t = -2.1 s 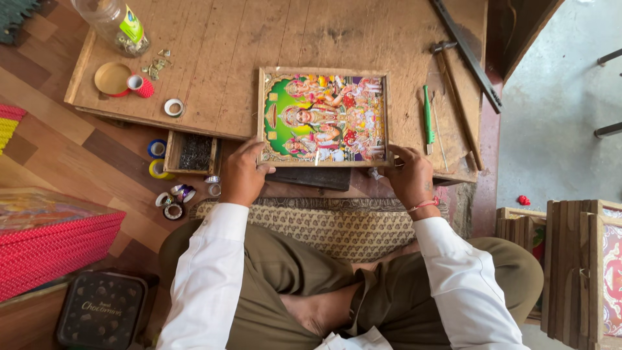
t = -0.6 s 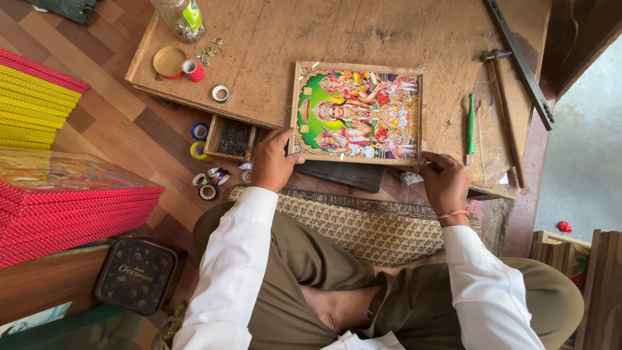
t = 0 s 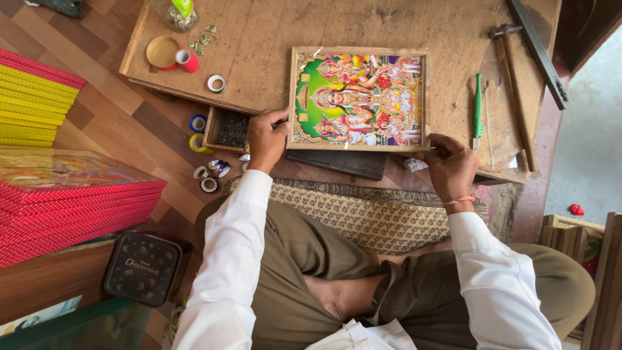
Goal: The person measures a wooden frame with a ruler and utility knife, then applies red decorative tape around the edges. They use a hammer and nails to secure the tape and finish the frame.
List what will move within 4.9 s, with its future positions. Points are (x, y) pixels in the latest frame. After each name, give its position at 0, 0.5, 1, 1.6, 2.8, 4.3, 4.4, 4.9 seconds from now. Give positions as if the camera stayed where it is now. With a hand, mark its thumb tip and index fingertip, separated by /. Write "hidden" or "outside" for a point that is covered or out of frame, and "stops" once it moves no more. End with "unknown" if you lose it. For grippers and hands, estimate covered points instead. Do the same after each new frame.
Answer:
wooden framed deity picture: (359, 99) (327, 95) (328, 105) (372, 90) (345, 89) (343, 107) (342, 107) (344, 86)
green utility knife: (477, 110) (477, 110) (477, 110) (477, 110) (477, 110) (573, 77) (575, 75) (533, 126)
long dark ruler: (537, 51) (537, 51) (537, 51) (537, 51) (537, 51) (537, 51) (552, 25) (530, 47)
left hand: (291, 125)/(288, 107) (260, 111)/(254, 98) (260, 116)/(256, 100) (301, 98)/(299, 82) (280, 98)/(275, 81) (285, 122)/(269, 99) (283, 124)/(268, 100) (294, 89)/(275, 62)
right hand: (420, 153)/(430, 137) (392, 148)/(400, 132) (394, 160)/(402, 145) (433, 145)/(443, 129) (510, 134)/(524, 126) (543, 102)/(566, 92) (546, 101)/(566, 93) (478, 137)/(466, 140)

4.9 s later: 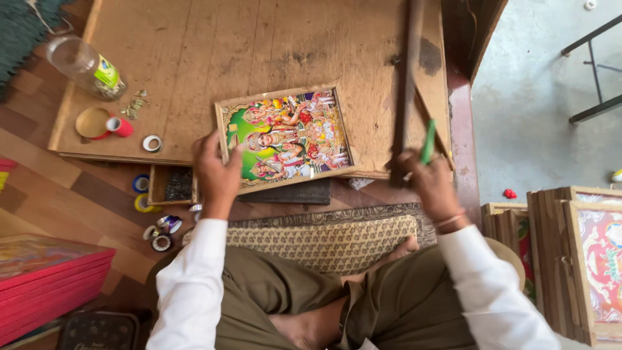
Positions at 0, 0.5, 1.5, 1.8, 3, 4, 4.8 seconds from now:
wooden framed deity picture: (285, 136) (277, 150) stops
green utility knife: (428, 144) (356, 166) (414, 165) (420, 173) (371, 190) (352, 94) (374, 166)
long dark ruler: (405, 87) (324, 135) (327, 142) (327, 144) (333, 145) (341, 154) (341, 151)
left hand: (243, 146)/(221, 127) (332, 147)/(314, 90) (327, 168)/(314, 106) (326, 171)/(313, 108) (334, 172)/(320, 110) (343, 183)/(331, 118) (344, 179)/(330, 116)
right hand: (406, 154)/(399, 158) (336, 178)/(328, 183) (379, 156)/(376, 173) (382, 158)/(379, 168) (355, 187)/(354, 173) (334, 91)/(334, 94) (354, 165)/(359, 176)

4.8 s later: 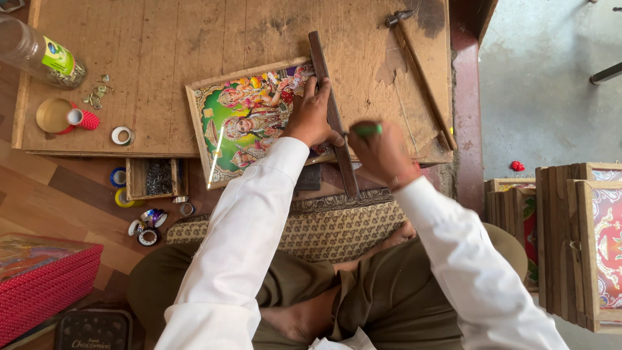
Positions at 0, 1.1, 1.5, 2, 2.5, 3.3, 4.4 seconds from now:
wooden framed deity picture: (259, 122) (272, 103) stops
green utility knife: (364, 129) (377, 116) (390, 122) (386, 117) (405, 101) (350, 143) (352, 135)
long dark ruler: (333, 115) (357, 75) (349, 88) stops
left hand: (340, 146)/(324, 78) (260, 165)/(227, 138) (259, 160)/(228, 140) (259, 156)/(229, 137) (263, 158)/(231, 137) (249, 157)/(227, 130) (254, 122)/(244, 110)
right hand: (350, 131)/(355, 142) (363, 125)/(367, 128) (369, 121)/(368, 123) (362, 122)/(363, 128) (388, 106)/(402, 92) (344, 144)/(347, 139) (351, 146)/(350, 128)

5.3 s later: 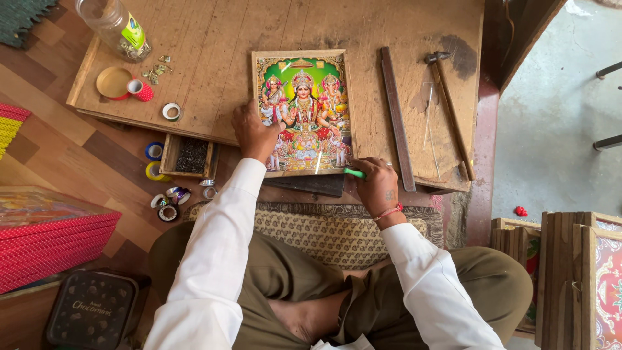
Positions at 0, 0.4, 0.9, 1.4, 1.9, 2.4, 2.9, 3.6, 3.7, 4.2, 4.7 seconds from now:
green utility knife: (355, 173) (356, 167) (352, 170) (420, 158) (396, 171) (349, 186) (413, 175) (373, 175) (373, 176) (374, 141) (376, 162)
long dark ruler: (398, 119) (398, 119) (398, 119) (398, 111) (367, 103) (350, 120) (347, 122) stops
left hand: (284, 125)/(260, 102) (283, 124)/(256, 99) (281, 123)/(256, 98) (287, 116)/(259, 91) (350, 126)/(336, 96) (335, 166)/(334, 107) (334, 167)/(335, 108) (344, 168)/(343, 110) (345, 169)/(345, 111) stops
right hand: (352, 171)/(352, 160) (351, 168)/(352, 158) (348, 169)/(351, 159) (401, 169)/(420, 164) (366, 176)/(372, 169) (332, 188)/(348, 182) (414, 162)/(394, 162) (365, 171)/(365, 157) (364, 172)/(365, 159) (363, 139)/(360, 138) (364, 158)/(361, 168)

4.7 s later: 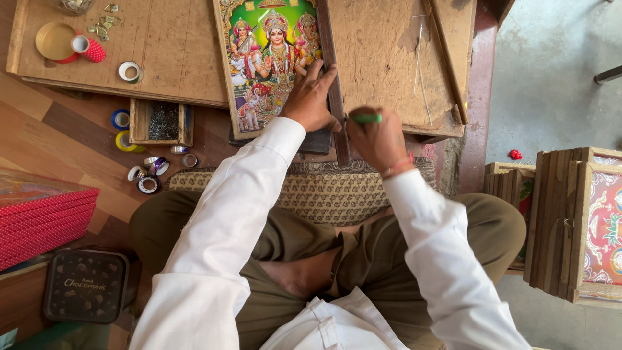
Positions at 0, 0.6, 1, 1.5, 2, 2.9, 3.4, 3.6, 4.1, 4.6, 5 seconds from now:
wooden framed deity picture: (276, 66) (276, 66) (281, 56) (288, 52) (292, 49) (292, 57) (291, 57) (292, 56) (294, 56) (294, 64) (286, 71)
green utility knife: (365, 119) (350, 134) (367, 109) (379, 105) (397, 98) (342, 117) (336, 121) (356, 110) (422, 75) (391, 83) (433, 52)
long dark ruler: (332, 80) (332, 63) (374, 43) (378, 51) (378, 51) (378, 51) (378, 51) (378, 51) (394, 38) (388, 39) (388, 39)
left hand: (336, 132)/(331, 64) (331, 120)/(320, 62) (267, 137)/(244, 101) (278, 126)/(255, 97) (281, 122)/(258, 96) (280, 129)/(257, 104) (275, 128)/(257, 103) (275, 118)/(248, 100) (261, 109)/(260, 104) (267, 117)/(267, 113) (283, 130)/(280, 126)
right hand: (352, 115)/(349, 127) (339, 137)/(352, 123) (357, 114)/(360, 118) (375, 104)/(371, 106) (382, 102)/(380, 104) (358, 117)/(357, 105) (352, 119)/(353, 106) (369, 112)/(378, 93) (407, 92)/(428, 82) (385, 99)/(392, 86) (427, 70)/(433, 54)

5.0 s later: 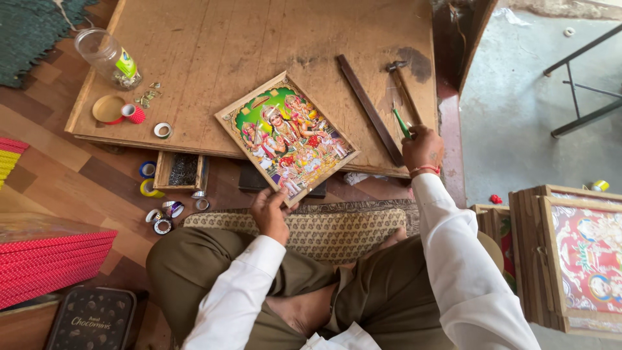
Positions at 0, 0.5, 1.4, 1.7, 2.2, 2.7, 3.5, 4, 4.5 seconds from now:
wooden framed deity picture: (287, 139) (288, 135) (303, 128) (304, 123) (323, 115) (346, 105) (355, 140) (347, 159) (347, 159)
green utility knife: (402, 124) (396, 147) stops
red dotted tape roll: (133, 113) (133, 113) (133, 113) (133, 113) (133, 113) (133, 113) (170, 131) (407, 260) (527, 194)
left hand: (283, 188)/(280, 185) (321, 181)/(314, 181) (256, 175)/(246, 160) (259, 170)/(255, 155) (283, 159)/(285, 158) (291, 131)/(288, 129) (191, 129)/(192, 119) (339, 235)/(333, 227) (414, 198)/(413, 188)
right hand: (407, 136)/(410, 124) (372, 151)/(374, 141) (357, 165)/(360, 155) (361, 154)/(362, 143) (374, 141)/(381, 129) (393, 131)/(399, 120) (411, 171)/(415, 158) (384, 247)/(385, 211) (429, 200)/(428, 181)

